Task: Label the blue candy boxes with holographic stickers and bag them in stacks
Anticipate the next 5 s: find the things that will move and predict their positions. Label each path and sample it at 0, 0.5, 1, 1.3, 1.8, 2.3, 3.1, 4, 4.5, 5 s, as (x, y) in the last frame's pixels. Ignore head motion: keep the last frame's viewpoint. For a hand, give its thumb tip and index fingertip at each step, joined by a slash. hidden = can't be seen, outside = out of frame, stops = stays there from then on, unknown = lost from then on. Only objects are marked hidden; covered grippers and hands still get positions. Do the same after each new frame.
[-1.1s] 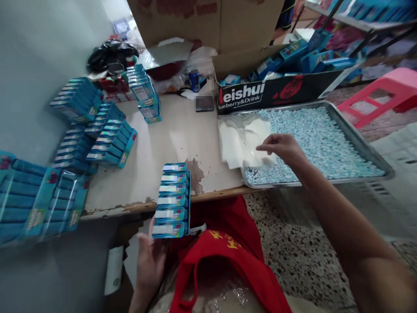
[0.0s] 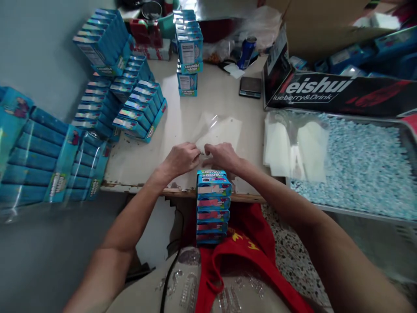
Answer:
stack of blue candy boxes: (212, 207) (212, 207) (212, 207) (212, 207) (212, 207) (210, 204) (210, 203) (211, 203) (212, 197) (215, 166)
clear plastic bag: (218, 137) (210, 139) (207, 137) (214, 140) (222, 135) (216, 137) (211, 139) (219, 188) (222, 195) (220, 168)
left hand: (198, 156)/(197, 158) (196, 155)/(200, 155) (202, 155)/(200, 161) (197, 164)/(195, 170) (193, 179)/(193, 183) (188, 193)/(186, 193) (194, 192)/(189, 197) (205, 225)/(201, 223) (215, 234)/(219, 235) (220, 208)/(202, 185)
right hand: (203, 162)/(207, 155) (211, 152)/(213, 153) (225, 157)/(220, 158) (226, 171)/(225, 174) (233, 180)/(230, 185) (232, 191)/(228, 193) (236, 191)/(240, 200) (244, 222)/(247, 233) (245, 236)/(240, 219) (235, 203)/(235, 183)

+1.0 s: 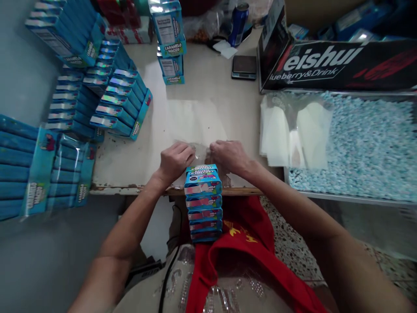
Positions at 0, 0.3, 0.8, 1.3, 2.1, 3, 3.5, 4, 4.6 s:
stack of blue candy boxes: (204, 203) (204, 203) (204, 203) (203, 201) (204, 200) (206, 199) (206, 194) (208, 161) (205, 168)
clear plastic bag: (195, 130) (203, 133) (207, 128) (201, 131) (198, 133) (212, 185) (214, 192) (211, 164) (207, 171)
left hand: (191, 150)/(191, 157) (186, 161)/(185, 168) (178, 181)/(179, 184) (178, 193)/(174, 194) (184, 191)/(180, 196) (200, 223)/(196, 221) (210, 233)/(214, 232) (214, 205)/(193, 183) (212, 214)/(181, 184)
right hand: (217, 151)/(212, 152) (219, 166)/(218, 169) (221, 179)/(219, 184) (223, 189)/(219, 192) (229, 187)/(233, 196) (239, 218)/(243, 229) (240, 233)/(234, 215) (229, 199)/(228, 178) (221, 205)/(226, 174)

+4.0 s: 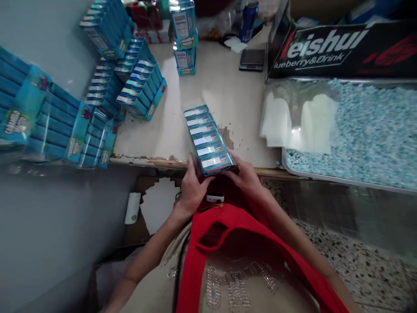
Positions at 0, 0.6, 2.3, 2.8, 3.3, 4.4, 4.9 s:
stack of blue candy boxes: (142, 89) (142, 89) (142, 89) hidden hidden (207, 172) (207, 172)
clear plastic bag: hidden hidden hidden hidden (292, 110) (212, 105) (207, 116)
left hand: (211, 178)/(193, 156) (207, 185)/(183, 156) unknown
right hand: (224, 172)/(224, 153) (216, 177)/(223, 151) (250, 144)/(248, 132) (274, 141)/(273, 124) (294, 144)/(289, 123) (197, 129)/(198, 129) (215, 136)/(217, 140)

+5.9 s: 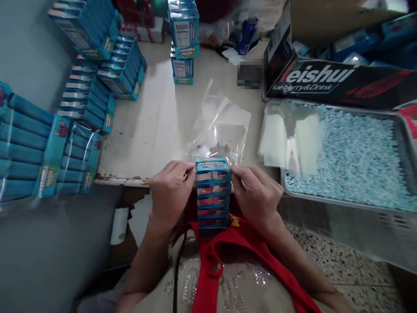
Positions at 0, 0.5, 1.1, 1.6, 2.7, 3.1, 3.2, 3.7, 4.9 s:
stack of blue candy boxes: (213, 197) (213, 197) (212, 193) (215, 193) (218, 198) (222, 198) (218, 197) (219, 198) (215, 197)
clear plastic bag: (218, 129) (219, 124) (214, 124) (222, 128) (227, 132) (227, 129) (217, 136) (217, 139) (212, 139)
left hand: (193, 166)/(197, 167) (184, 172)/(188, 173) (184, 187)/(187, 188) (195, 181)/(195, 176) (198, 170)/(206, 165) (207, 179)/(207, 172) (204, 180)/(205, 172) (201, 180)/(201, 171) (185, 181)/(177, 164)
right hand: (236, 169)/(230, 170) (232, 176)/(225, 171) (232, 181)/(228, 181) (229, 176)/(227, 179) unknown

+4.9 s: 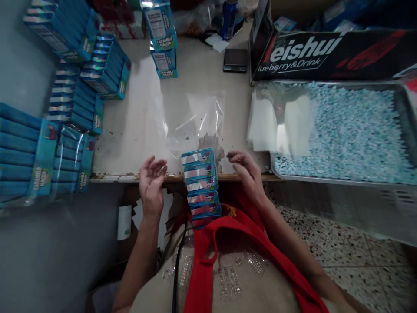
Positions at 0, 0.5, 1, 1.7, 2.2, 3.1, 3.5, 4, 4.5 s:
stack of blue candy boxes: (201, 186) (209, 194) (205, 197) (211, 193) (201, 156) (205, 154) (202, 152) (182, 156) (75, 168)
clear plastic bag: (194, 130) (201, 143) (206, 167) (211, 174) (203, 154) (207, 154) (204, 152) (182, 156) (73, 169)
left hand: (170, 174)/(162, 158) (192, 182)/(201, 175) (196, 201)/(199, 195) (190, 213)/(201, 199) (200, 206)/(187, 170) (197, 186)/(195, 174) (200, 188)/(191, 171) (183, 178)/(170, 153) (61, 198)/(40, 191)
right hand: (229, 167)/(226, 165) (227, 179)/(215, 162) (229, 216)/(225, 188) (230, 222)/(223, 194) (226, 187)/(215, 170) (217, 184)/(215, 183) (220, 186)/(218, 179) (181, 172)/(180, 149) (99, 185)/(101, 163)

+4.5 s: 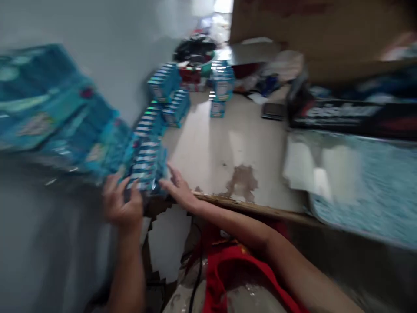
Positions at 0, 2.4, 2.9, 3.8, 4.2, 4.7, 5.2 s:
stack of blue candy boxes: (164, 82) (220, 169) (232, 192) (231, 204) stops
clear plastic bag: hidden (356, 170) (251, 156) (230, 150) (224, 150) (228, 146) (229, 140)
left hand: (139, 185)/(132, 176) (228, 188)/(199, 176) (223, 208)/(220, 201) (217, 167)/(219, 163) (215, 166)/(215, 171) (217, 163)/(215, 168) (214, 171)/(215, 174)
right hand: (160, 182)/(162, 167) (357, 160)/(385, 177) (250, 145)/(249, 148) (230, 165)/(231, 169) (235, 169)/(237, 172) (244, 167)/(245, 172) (244, 169)/(245, 176)

